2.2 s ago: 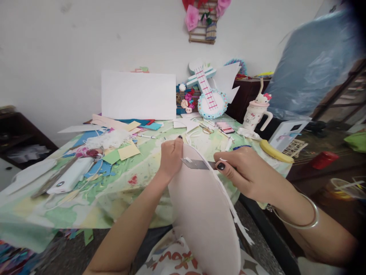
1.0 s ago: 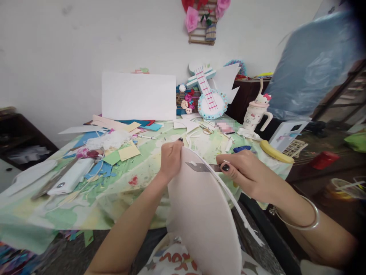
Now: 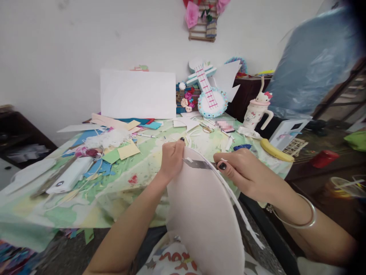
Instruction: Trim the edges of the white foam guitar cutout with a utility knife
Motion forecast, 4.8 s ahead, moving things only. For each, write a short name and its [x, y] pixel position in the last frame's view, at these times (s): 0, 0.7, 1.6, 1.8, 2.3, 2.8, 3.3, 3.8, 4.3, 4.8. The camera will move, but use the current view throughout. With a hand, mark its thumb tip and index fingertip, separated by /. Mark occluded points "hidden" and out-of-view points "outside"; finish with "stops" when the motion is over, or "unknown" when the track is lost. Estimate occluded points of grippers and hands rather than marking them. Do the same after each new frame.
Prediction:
white foam guitar cutout: [203, 209] [203, 210] [203, 210] [204, 210] [202, 204] [188, 196] [187, 212] [188, 212] [189, 212] [189, 201]
green and black utility knife: [216, 166] [217, 162] [211, 157] [212, 157] [211, 152] [214, 153] [222, 175] [217, 169] [214, 164] [227, 162]
left hand: [181, 140]/[174, 154] [182, 141]/[174, 154] [184, 141]/[176, 155] [183, 141]/[176, 155] [178, 141]/[177, 153] [171, 125]/[163, 141] [176, 136]/[166, 153] [178, 134]/[168, 154] [183, 134]/[171, 155] [167, 122]/[164, 142]
right hand: [215, 164]/[230, 175] [216, 161]/[233, 171] [207, 155]/[227, 166] [210, 154]/[228, 165] [209, 149]/[227, 160] [217, 152]/[229, 164] [224, 173]/[237, 183] [216, 168]/[232, 178] [212, 162]/[230, 173] [229, 159]/[240, 172]

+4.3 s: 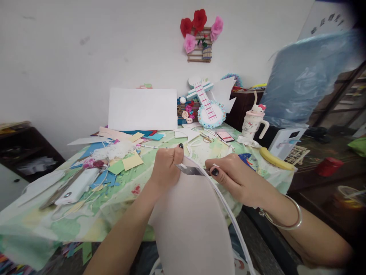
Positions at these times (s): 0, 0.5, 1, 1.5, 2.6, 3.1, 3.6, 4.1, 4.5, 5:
white foam guitar cutout: [189, 218] [189, 208] [183, 197] [179, 181] [171, 176] [171, 176] [170, 177] [174, 177] stops
green and black utility knife: [209, 172] [219, 169] [204, 181] [197, 174] [185, 168] [189, 167] [192, 167] [190, 165] stops
left hand: [182, 146]/[172, 164] [169, 135]/[166, 153] [170, 136]/[165, 148] [168, 134]/[162, 145] [172, 134]/[167, 150] [174, 134]/[168, 150] [176, 134]/[170, 152] [182, 135]/[174, 150] [175, 130]/[179, 146] [173, 130]/[167, 144]
right hand: [207, 170]/[223, 180] [219, 167]/[231, 178] [206, 180]/[213, 184] [197, 174]/[202, 177] [185, 168]/[191, 172] [188, 166]/[194, 171] [191, 166]/[197, 171] [190, 164]/[196, 168] stops

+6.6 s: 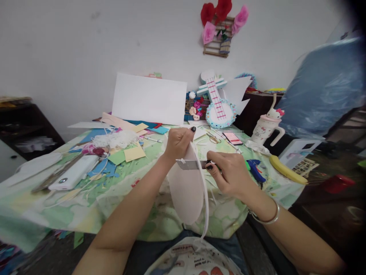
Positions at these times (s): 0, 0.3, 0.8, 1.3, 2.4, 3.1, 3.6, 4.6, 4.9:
white foam guitar cutout: [185, 180] [185, 180] [187, 182] [187, 182] hidden [189, 187] [188, 188] [189, 191] [189, 192]

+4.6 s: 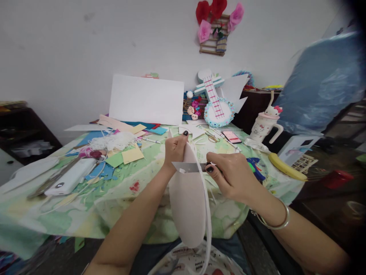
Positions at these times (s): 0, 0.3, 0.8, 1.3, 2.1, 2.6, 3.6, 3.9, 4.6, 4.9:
white foam guitar cutout: [187, 193] [188, 193] [189, 197] [188, 196] [190, 175] [189, 166] [189, 177] stops
green and black utility knife: [206, 167] [205, 170] [207, 172] [212, 171] [218, 155] [214, 158] [210, 170] [212, 170] [210, 171] [213, 170]
right hand: [206, 167]/[216, 173] [207, 169]/[216, 175] [208, 172]/[218, 178] [211, 171]/[221, 177] [207, 158]/[215, 164] [205, 160]/[209, 166] [202, 171]/[216, 172] [204, 171]/[217, 172] [202, 173]/[216, 173] [206, 170]/[219, 173]

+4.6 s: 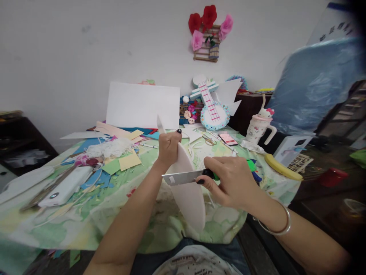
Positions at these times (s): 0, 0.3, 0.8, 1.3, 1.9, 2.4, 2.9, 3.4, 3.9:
white foam guitar cutout: [186, 182] [184, 182] [186, 184] [187, 184] [190, 183] [188, 184] [191, 188] [190, 188] [194, 191]
green and black utility knife: [204, 175] [207, 174] [207, 176] [212, 176] [211, 174] [215, 174] [211, 173] [215, 172] [211, 171]
left hand: [180, 133]/[175, 148] [179, 133]/[173, 149] [183, 133]/[177, 149] [183, 133]/[176, 150] [186, 134]/[178, 150] [187, 134]/[179, 151] [192, 138]/[184, 155] [192, 137]/[182, 156] [198, 142]/[187, 158]
right hand: [196, 177]/[210, 177] [200, 174]/[214, 176] [199, 177]/[213, 177] [204, 176]/[218, 178] [203, 175]/[219, 178] [207, 174]/[223, 177] [204, 174]/[221, 177] [208, 173]/[225, 177] [205, 172]/[221, 176]

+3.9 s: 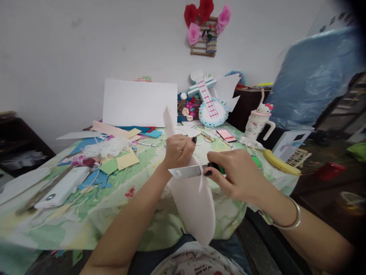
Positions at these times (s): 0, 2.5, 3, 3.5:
green and black utility knife: [209, 168] [215, 177] stops
right hand: [202, 169]/[219, 173] [208, 179]/[225, 182] [210, 179]/[228, 183] [210, 177]/[227, 182]

